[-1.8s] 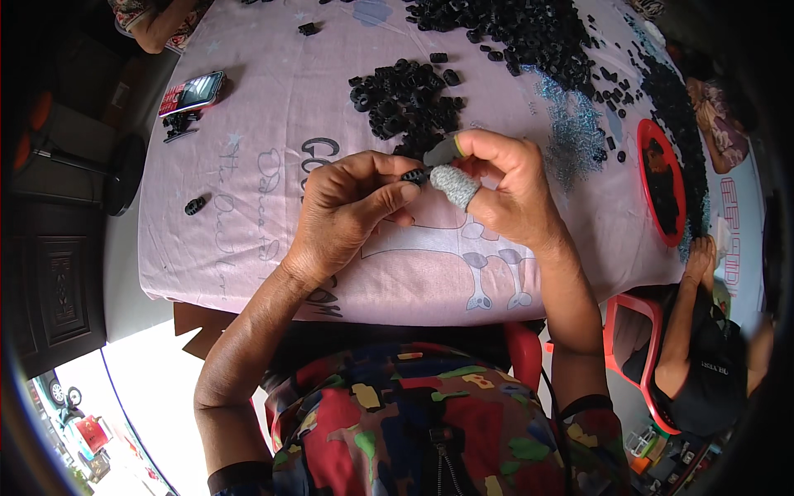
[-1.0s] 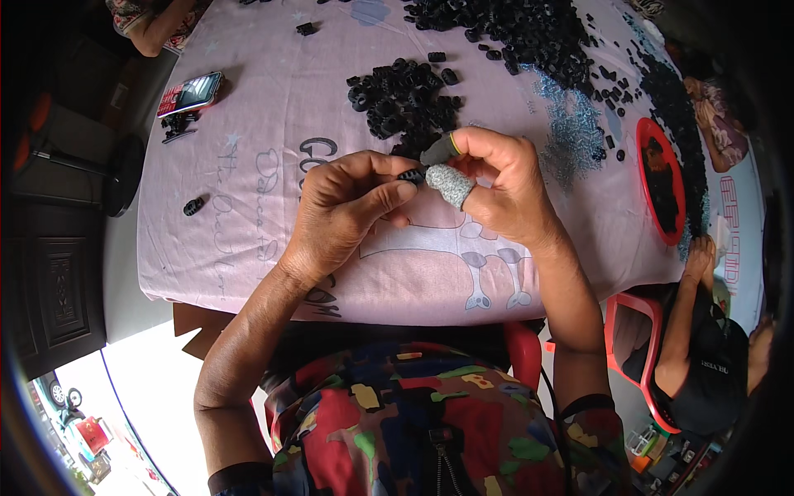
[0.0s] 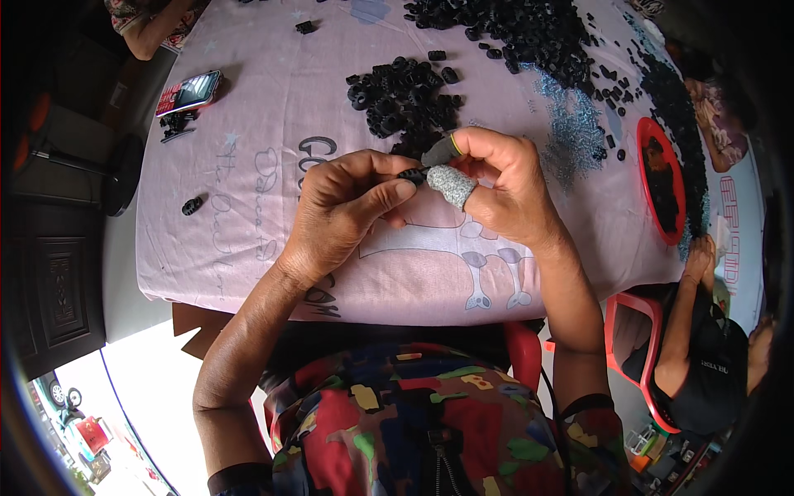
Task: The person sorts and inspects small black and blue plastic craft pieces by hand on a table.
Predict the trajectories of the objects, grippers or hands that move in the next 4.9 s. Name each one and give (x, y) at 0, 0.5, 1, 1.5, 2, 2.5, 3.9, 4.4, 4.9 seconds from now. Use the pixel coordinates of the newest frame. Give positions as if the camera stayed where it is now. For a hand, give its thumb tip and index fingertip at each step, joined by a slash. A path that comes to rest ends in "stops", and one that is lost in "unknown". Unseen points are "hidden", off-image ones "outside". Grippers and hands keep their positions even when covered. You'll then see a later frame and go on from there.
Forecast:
left hand: (408, 187)/(414, 171) (407, 187)/(414, 169) (407, 187)/(413, 172) (408, 189)/(414, 173) (407, 186)/(414, 169) (408, 191)/(415, 175) (409, 181)/(414, 168) (402, 173)/(409, 163) (406, 168)/(413, 167)
right hand: (443, 178)/(443, 170) (441, 179)/(438, 172) (443, 181)/(436, 171) (443, 181)/(438, 172) (443, 176)/(439, 168) (441, 184)/(434, 173) (435, 176)/(437, 160) (433, 190)/(428, 156) (428, 185)/(424, 151)

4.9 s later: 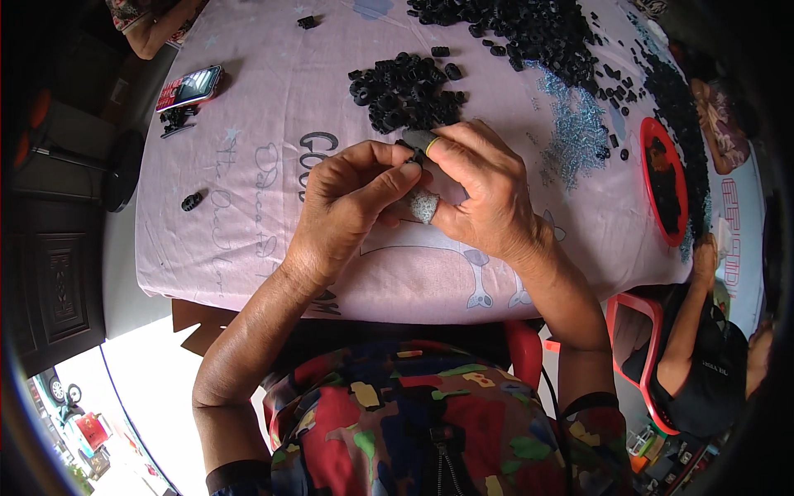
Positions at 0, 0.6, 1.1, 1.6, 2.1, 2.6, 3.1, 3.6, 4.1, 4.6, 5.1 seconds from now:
small black ribbed plastic piece: (416, 159) (416, 165) (415, 165) (411, 165) (412, 164) (228, 168) (188, 203) (187, 208) stops
left hand: (409, 165)/(415, 164) (415, 172)/(424, 174) (414, 172)/(423, 173) (394, 159)/(414, 164) (410, 168)/(421, 182) (232, 173)/(226, 170) (204, 197)/(198, 184) (199, 198)/(195, 177) (230, 189)/(223, 162) (395, 184)/(405, 147) (396, 168)/(404, 141)
right hand: (430, 182)/(427, 148) (443, 183)/(429, 153) (442, 179)/(428, 154) (444, 178)/(428, 145) (450, 177)/(430, 150) (449, 164)/(436, 152) (489, 139)/(488, 125) (515, 123)/(520, 112) (487, 145)/(474, 125) (473, 156)/(458, 136) (475, 161)/(463, 143)

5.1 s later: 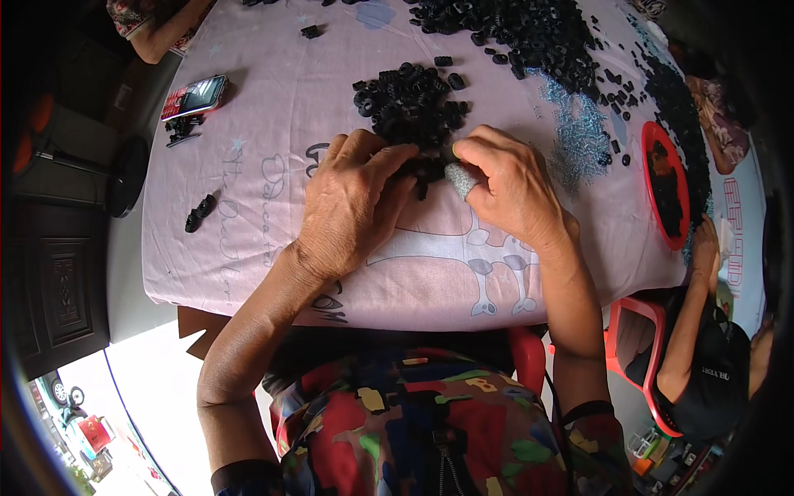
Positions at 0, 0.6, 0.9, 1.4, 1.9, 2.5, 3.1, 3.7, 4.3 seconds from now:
small black ribbed plastic piece: hidden hidden hidden (391, 157) (384, 169) (393, 172) (415, 184) (414, 186) (403, 171)
left hand: (399, 179)/(407, 152) (389, 171)/(393, 147) (388, 159)/(395, 121) (385, 174)/(385, 144) (376, 178)/(383, 153) (392, 182)/(387, 160) (419, 201)/(413, 176) (420, 202)/(417, 180) (396, 184)/(403, 164)
right hand: (477, 170)/(464, 153) (484, 170)/(472, 151) (470, 164)/(462, 145) (469, 163)/(459, 147) (470, 172)/(456, 152) (461, 169)/(456, 148) (444, 186)/(443, 162) (446, 193)/(440, 175) (450, 194)/(444, 181)

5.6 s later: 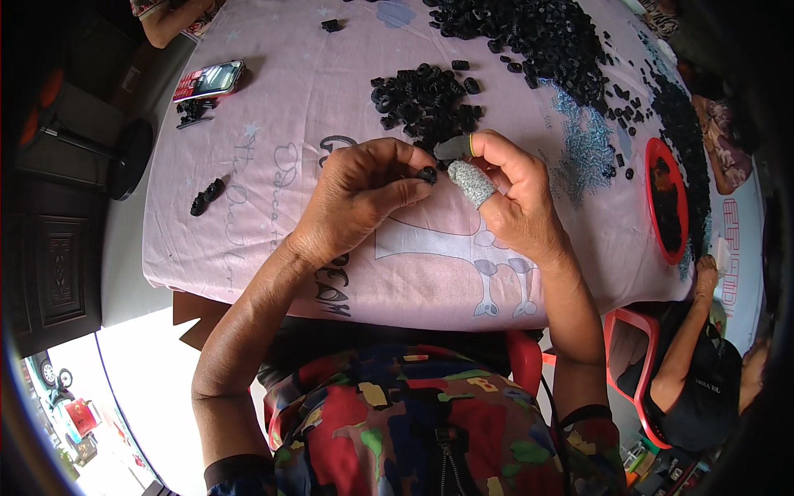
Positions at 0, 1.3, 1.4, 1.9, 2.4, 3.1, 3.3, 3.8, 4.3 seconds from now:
right hand: (465, 177)/(456, 153) (459, 178)/(453, 157) (459, 181)/(453, 161) (461, 181)/(456, 172) stops

